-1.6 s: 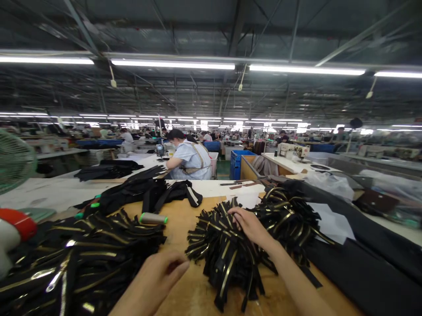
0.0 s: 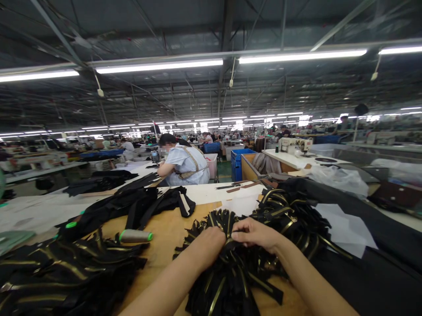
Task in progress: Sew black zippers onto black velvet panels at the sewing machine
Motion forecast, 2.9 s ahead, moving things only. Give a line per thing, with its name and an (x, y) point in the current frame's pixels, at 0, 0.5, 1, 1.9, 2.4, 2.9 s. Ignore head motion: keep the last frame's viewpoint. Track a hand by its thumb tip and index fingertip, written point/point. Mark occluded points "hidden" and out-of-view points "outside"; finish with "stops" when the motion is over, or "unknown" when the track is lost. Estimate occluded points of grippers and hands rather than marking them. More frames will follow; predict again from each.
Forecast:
bundle of black zippers with gold teeth: (220, 262) (217, 261) (214, 262) (214, 261) (212, 262) (209, 272)
bundle of black zippers with gold teeth: (290, 226) (290, 226) (290, 226) (290, 226) (285, 231) (277, 224)
right hand: (231, 238)/(236, 246) (222, 249)/(226, 250) (225, 244)/(220, 232) (208, 208)/(211, 202) (299, 225)/(297, 206) (288, 189)/(292, 189)

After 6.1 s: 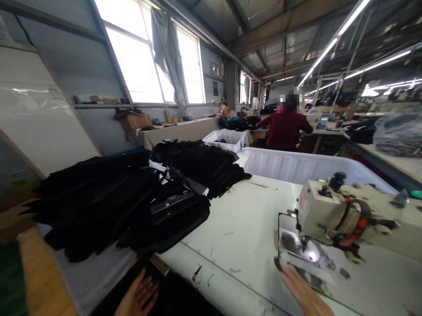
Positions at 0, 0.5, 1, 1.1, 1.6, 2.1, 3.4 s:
shallow metal table drawer: (158, 265) (168, 262) (130, 312) outside outside outside outside
left hand: (147, 273)/(149, 274) (147, 255)/(155, 253) outside/(111, 309) outside outside outside outside

